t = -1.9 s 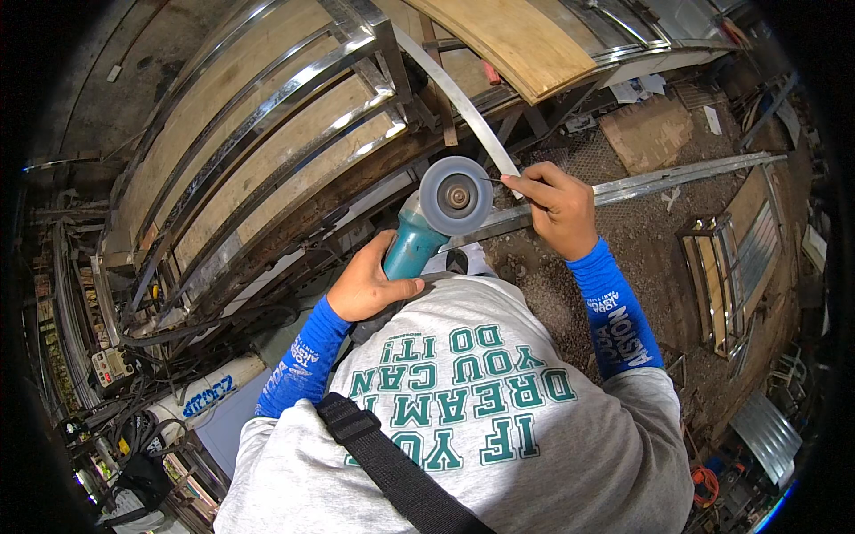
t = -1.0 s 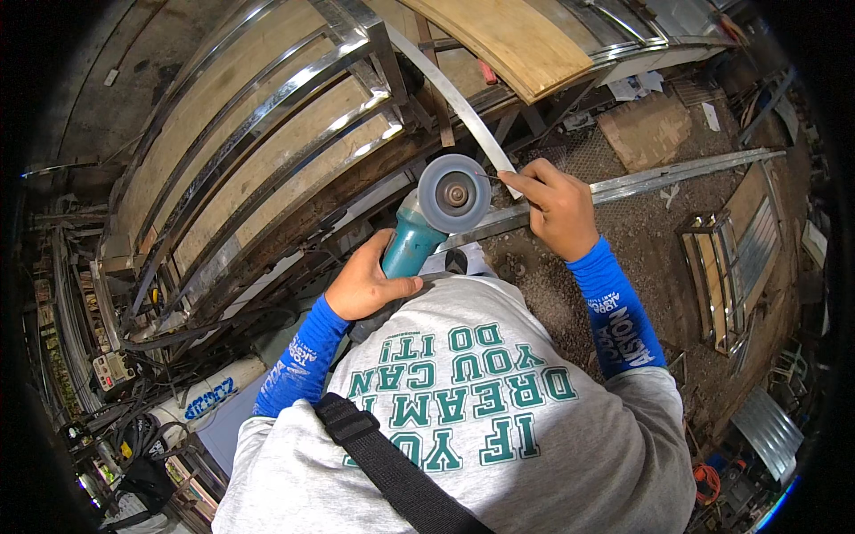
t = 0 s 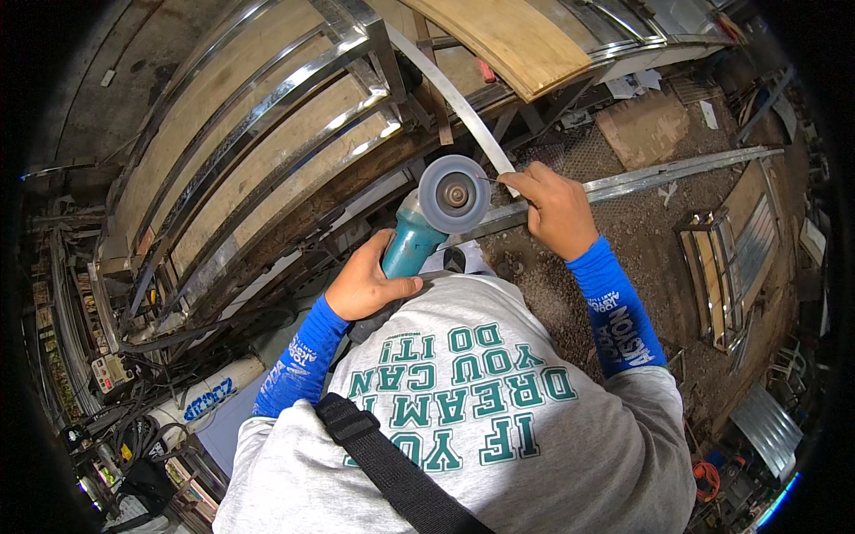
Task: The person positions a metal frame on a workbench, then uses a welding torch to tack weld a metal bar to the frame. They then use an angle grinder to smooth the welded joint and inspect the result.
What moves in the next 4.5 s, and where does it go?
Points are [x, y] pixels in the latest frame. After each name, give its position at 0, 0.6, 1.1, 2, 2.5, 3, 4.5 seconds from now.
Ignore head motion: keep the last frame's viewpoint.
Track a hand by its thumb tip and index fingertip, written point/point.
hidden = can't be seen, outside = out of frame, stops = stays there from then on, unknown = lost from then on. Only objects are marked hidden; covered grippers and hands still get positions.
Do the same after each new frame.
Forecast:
thin tungsten electrode: [492, 179] [555, 145] [558, 151] [493, 188] stops
right hand: [538, 199]/[506, 176] [569, 170]/[549, 178] [567, 181]/[547, 187] [521, 209]/[509, 190] [524, 210]/[507, 191] stops

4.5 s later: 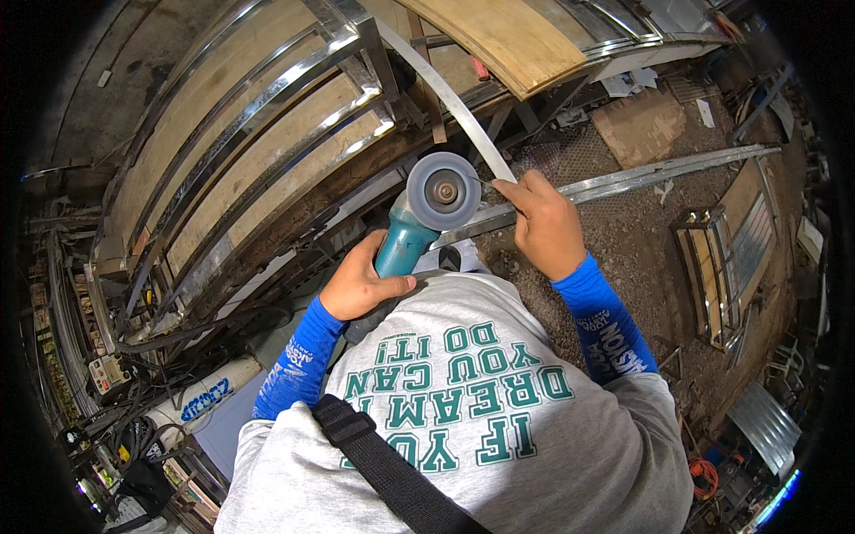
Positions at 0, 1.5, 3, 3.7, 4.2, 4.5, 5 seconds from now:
teal angle grinder: [406, 240] [409, 241] [483, 131] [460, 56] [458, 57] [474, 64] [474, 64]
thin tungsten electrode: [485, 182] [490, 185] [522, 228] [551, 326] [525, 277] [506, 244] [359, 306]
left hand: [415, 285]/[403, 239] [417, 288]/[402, 240] [467, 148]/[470, 162] [474, 67]/[448, 77] [477, 83]/[455, 82] [449, 208]/[447, 204] [384, 313]/[368, 304]
right hand: [523, 208]/[500, 182] [528, 212]/[504, 186] [545, 232]/[534, 233] [551, 332]/[551, 326] [563, 296]/[560, 289] [522, 252]/[516, 245] [374, 296]/[354, 287]

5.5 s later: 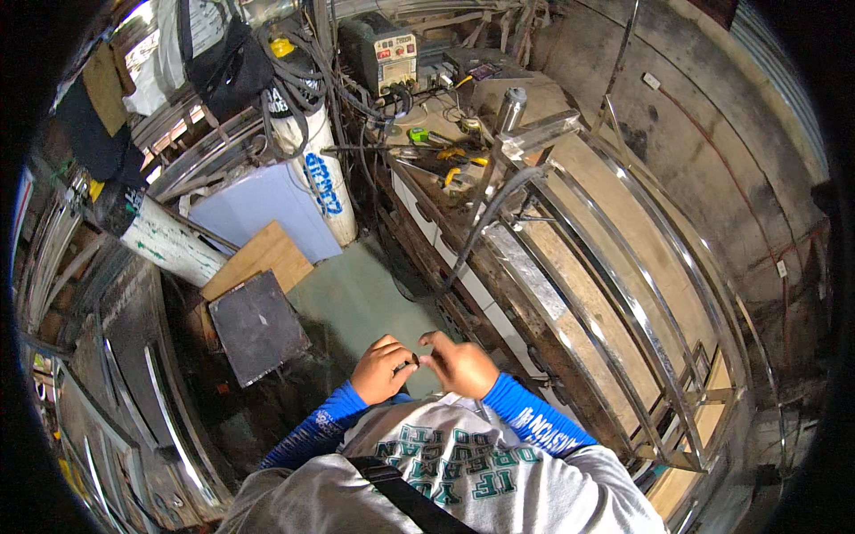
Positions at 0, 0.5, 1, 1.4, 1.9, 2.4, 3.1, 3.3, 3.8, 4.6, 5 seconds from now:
thin tungsten electrode: [413, 362] [371, 286] [428, 172] [503, 165] [597, 164] [583, 163] [567, 146] [565, 140] [564, 150] [575, 162] [571, 162]
black TIG welding torch: [516, 182] [516, 182] [523, 167] [595, 175] [633, 275] [592, 261] [560, 212] [553, 212] [563, 183] [585, 166] [578, 167]
left hand: [416, 369]/[416, 361] [365, 285]/[362, 283] [419, 159]/[420, 164] [531, 106]/[529, 101] [580, 161]/[586, 164] [570, 157]/[578, 163] [564, 138]/[568, 140] [562, 131]/[565, 133] [554, 142]/[558, 143] [556, 157]/[562, 160] [559, 162]/[565, 164]
right hand: [429, 358]/[431, 342] [548, 179]/[555, 195] [531, 178]/[531, 202] [592, 201]/[594, 222] [613, 283]/[639, 301] [562, 253]/[588, 270] [520, 223]/[548, 238] [515, 223]/[540, 240] [539, 205]/[566, 215] [572, 182]/[612, 179] [568, 187]/[609, 180]

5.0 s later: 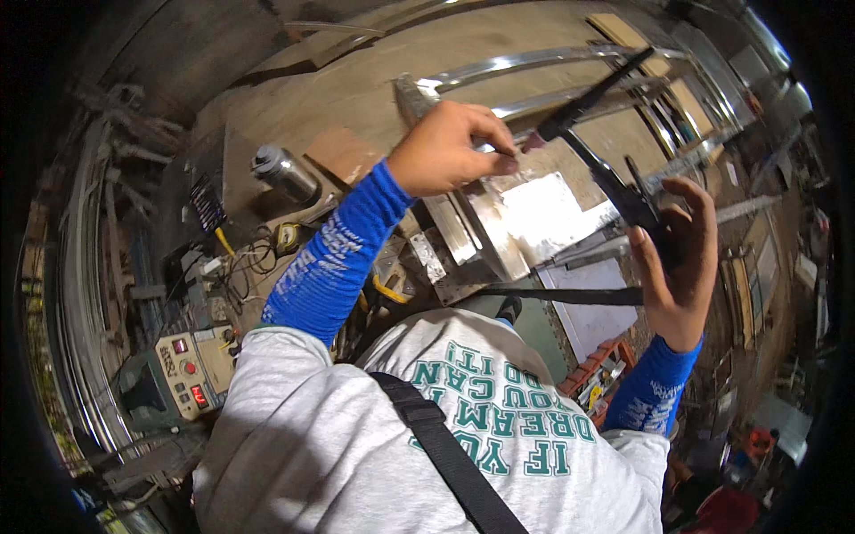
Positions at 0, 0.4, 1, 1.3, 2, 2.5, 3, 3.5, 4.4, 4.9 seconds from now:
thin tungsten electrode: [518, 151] [535, 161] [522, 171] [511, 178] hidden hidden hidden hidden hidden hidden
black TIG welding torch: [625, 198] [634, 200] [629, 205] [613, 210] [580, 165] [558, 170] [558, 167] [557, 158] [560, 165] [560, 167]
left hand: [515, 172]/[512, 159] [533, 177]/[525, 154] [548, 154]/[551, 118] [576, 141]/[570, 131] [518, 123]/[502, 104] [489, 125]/[478, 108] [488, 126]/[479, 121] [479, 124]/[470, 120] [473, 127]/[465, 105] [480, 122]/[473, 100]
right hand: [643, 231]/[673, 181] [654, 229]/[674, 175] [643, 231]/[658, 179] [633, 237]/[648, 181] [595, 181]/[599, 122] [574, 188]/[569, 145] [571, 187]/[566, 149] [575, 172]/[567, 140] [580, 176]/[570, 149] [580, 177]/[571, 149]

